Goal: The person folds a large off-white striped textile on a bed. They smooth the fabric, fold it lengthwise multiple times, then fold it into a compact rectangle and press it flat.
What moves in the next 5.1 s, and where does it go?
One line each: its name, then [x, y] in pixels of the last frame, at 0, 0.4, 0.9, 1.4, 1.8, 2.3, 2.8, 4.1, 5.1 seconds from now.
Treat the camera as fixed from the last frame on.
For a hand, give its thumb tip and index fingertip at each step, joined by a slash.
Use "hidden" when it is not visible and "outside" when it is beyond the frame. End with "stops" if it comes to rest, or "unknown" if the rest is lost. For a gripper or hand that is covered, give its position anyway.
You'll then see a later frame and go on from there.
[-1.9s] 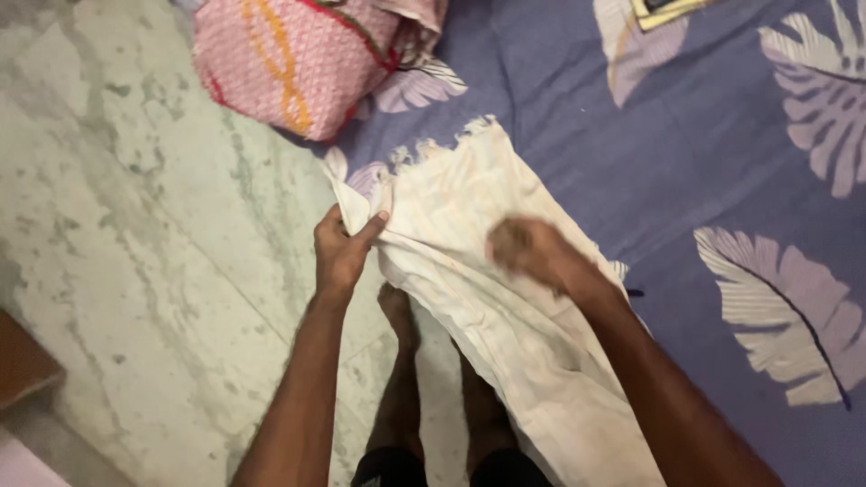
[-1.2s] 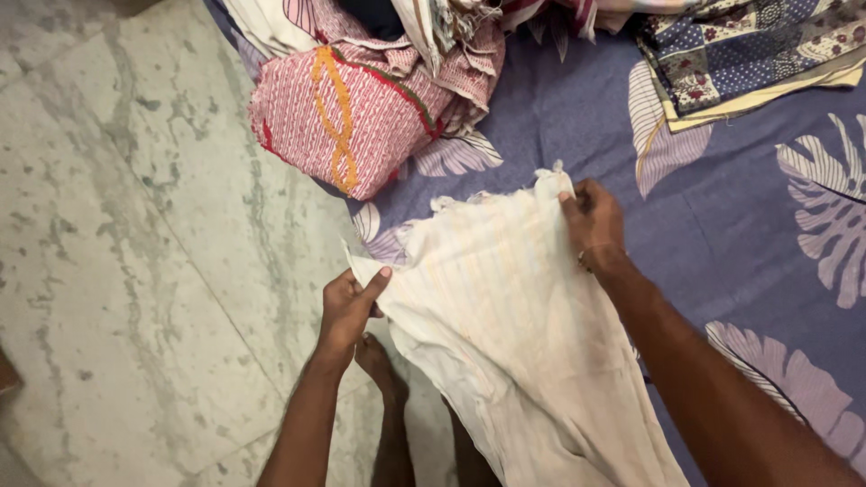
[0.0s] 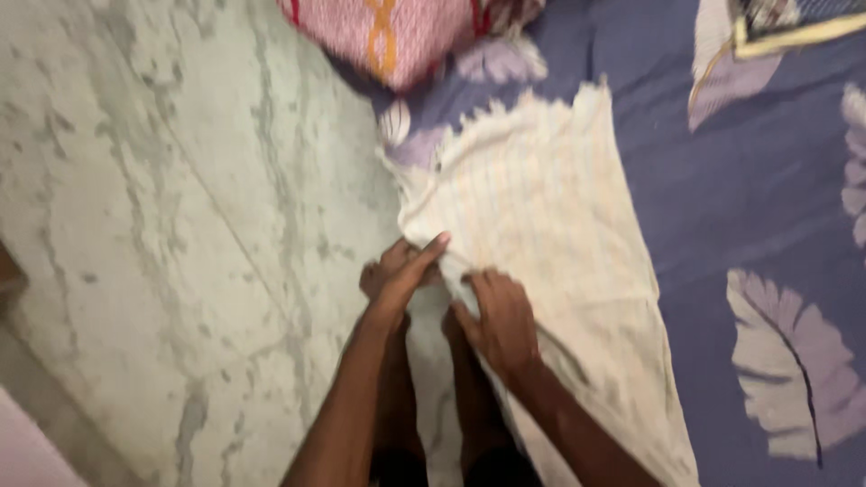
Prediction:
off-white striped fringed cloth: [568, 291] [554, 297] [553, 287] [531, 257] [527, 218] [532, 217] [529, 235] [573, 427] outside
left hand: [446, 242]/[436, 249] [437, 257]/[442, 263] [480, 323]/[472, 323] [419, 267]/[436, 278] [391, 132]/[380, 146] [359, 114]/[357, 139] [386, 139]/[356, 122] outside/[541, 486] outside
right hand: [453, 301]/[465, 278] [445, 290]/[456, 285] [481, 337]/[491, 322] [583, 186]/[593, 176] [564, 23]/[582, 28] [572, 27]/[581, 33] [438, 172]/[458, 127] [647, 433]/[659, 424] outside

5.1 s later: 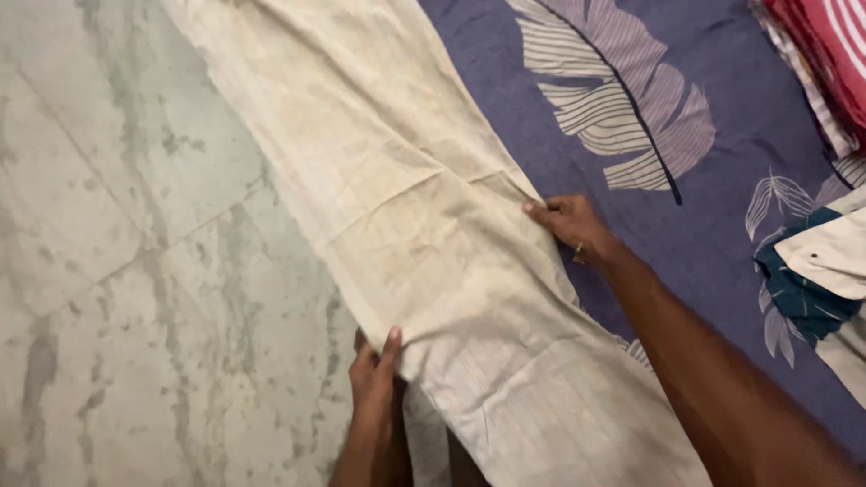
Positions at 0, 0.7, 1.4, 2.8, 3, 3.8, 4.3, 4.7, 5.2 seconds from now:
off-white striped fringed cloth: [447, 237] [442, 270] [475, 293] [592, 279] [593, 275] [561, 331] [581, 383] [603, 407] [584, 362]
left hand: [400, 331]/[396, 327] [422, 361]/[425, 372] [460, 263]/[448, 249] [554, 53]/[584, 19] [625, 155]/[661, 142] outside outside outside outside
right hand: [524, 213]/[539, 215] [521, 218]/[526, 223] [705, 422]/[705, 433] outside outside outside outside outside outside

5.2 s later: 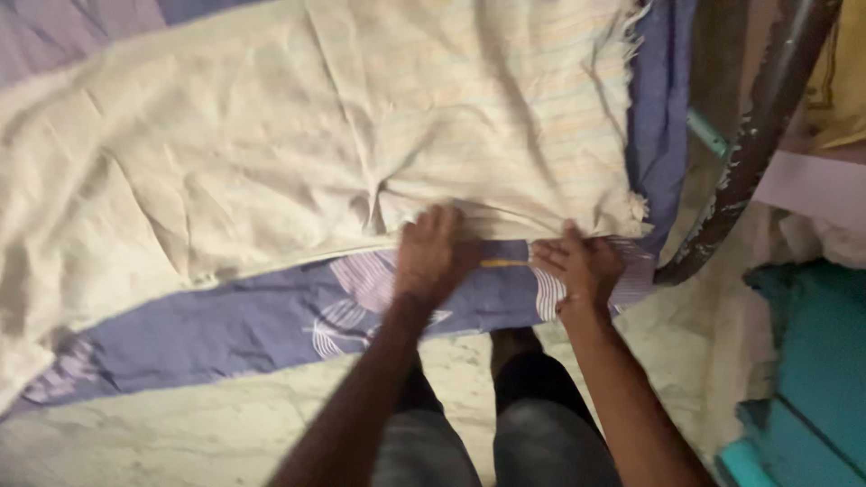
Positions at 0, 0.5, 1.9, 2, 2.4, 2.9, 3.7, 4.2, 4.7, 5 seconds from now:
off-white striped fringed cloth: [264, 149] [227, 174] [104, 186] [97, 185] [102, 186] [129, 184] [157, 172] [173, 150] [174, 143] [235, 115]
left hand: [475, 244]/[457, 216] [328, 242]/[318, 223] [180, 266]/[178, 244] [176, 271]/[175, 248] [108, 290]/[102, 268] [147, 286]/[129, 254] [305, 246]/[284, 210] [279, 248]/[272, 231] [368, 158]/[353, 132] [485, 176]/[518, 158]
right hand: [571, 224]/[565, 235] [381, 239]/[377, 217] [237, 251]/[229, 247] [239, 252]/[233, 252] [244, 265]/[230, 257] [361, 225]/[343, 205] [389, 227]/[403, 198] [435, 231]/[430, 223] [498, 236]/[514, 218] [500, 205]/[538, 193]

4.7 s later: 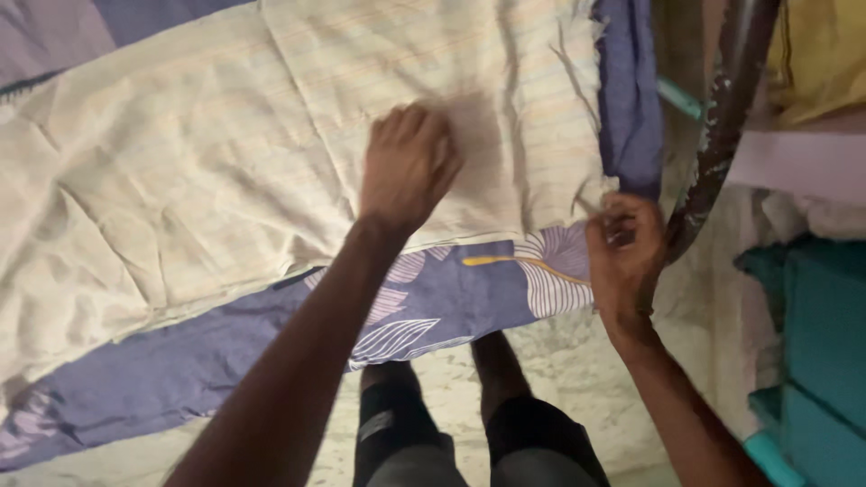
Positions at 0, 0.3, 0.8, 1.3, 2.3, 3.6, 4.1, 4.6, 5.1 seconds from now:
off-white striped fringed cloth: [250, 156] [324, 118] [432, 159] [450, 142] [273, 159] outside outside outside outside
left hand: [459, 153]/[443, 128] [574, 162]/[610, 140] outside outside [383, 274]/[354, 247] [48, 324]/[23, 300] outside outside outside
right hand: [591, 221]/[607, 202] [593, 189]/[625, 174] [589, 201]/[579, 210] [641, 200]/[618, 214] [390, 188]/[384, 128] outside outside outside outside

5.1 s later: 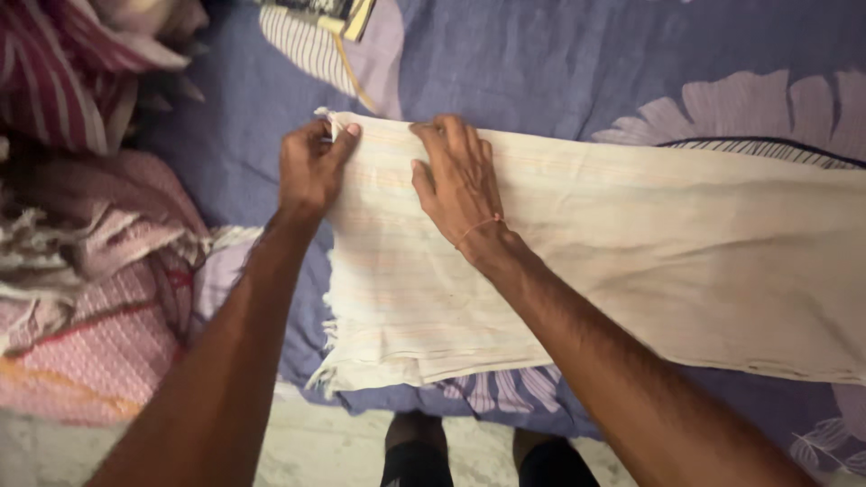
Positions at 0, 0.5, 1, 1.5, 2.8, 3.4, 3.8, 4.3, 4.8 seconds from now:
off-white striped fringed cloth: [622, 250] [631, 246] [627, 220] [605, 153] [612, 141] [626, 156] [634, 164] [637, 169] [648, 175]
left hand: [354, 125]/[353, 127] [335, 55]/[306, 69] [330, 279]/[342, 291] [385, 318]/[349, 330] [389, 350]/[395, 352] [380, 353]/[393, 348] [387, 350]/[397, 348] [383, 349]/[390, 343] [382, 343]/[391, 338]
right hand: [416, 165]/[415, 129] [428, 208]/[440, 146] [399, 328]/[389, 298] [392, 309]/[387, 301] [398, 355]/[391, 346] [403, 365]/[403, 356] [420, 357]/[402, 346] [504, 322]/[491, 311] [580, 318]/[567, 309]

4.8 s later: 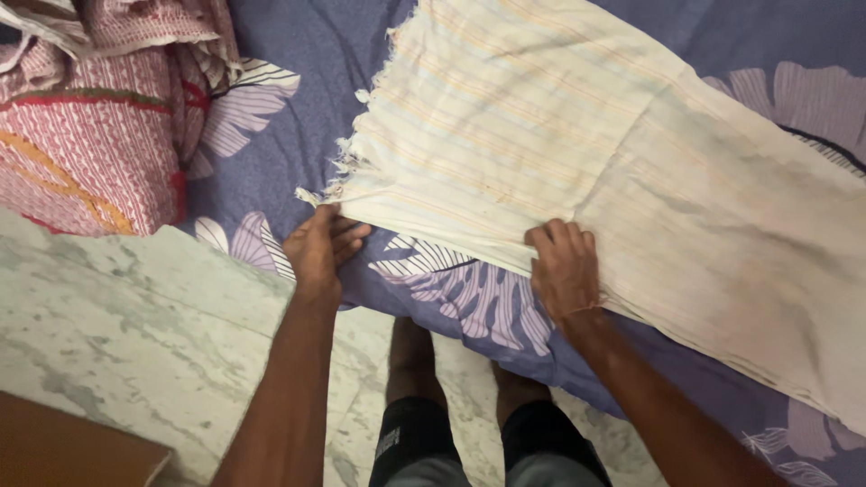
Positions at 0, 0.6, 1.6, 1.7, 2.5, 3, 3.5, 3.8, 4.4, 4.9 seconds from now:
off-white striped fringed cloth: [636, 189] [643, 210] [604, 213] [604, 213] [604, 213] [604, 213] [604, 213] [604, 213] [598, 245] [622, 249]
left hand: [329, 204]/[340, 209] [335, 192]/[344, 206] [515, 101]/[509, 54] [545, 111]/[541, 57] [464, 86]/[436, 26] [428, 105]/[398, 62] [553, 230]/[579, 191] [642, 196]/[643, 165] [719, 359]/[730, 345] [718, 361]/[726, 349]
right hand: [537, 254]/[529, 240] [623, 317]/[621, 306] [579, 217]/[596, 183] [536, 182]/[557, 135] [517, 10]/outside outside [623, 240]/[663, 210] [694, 312]/[728, 293] [730, 375]/[739, 361] [733, 374]/[742, 370]

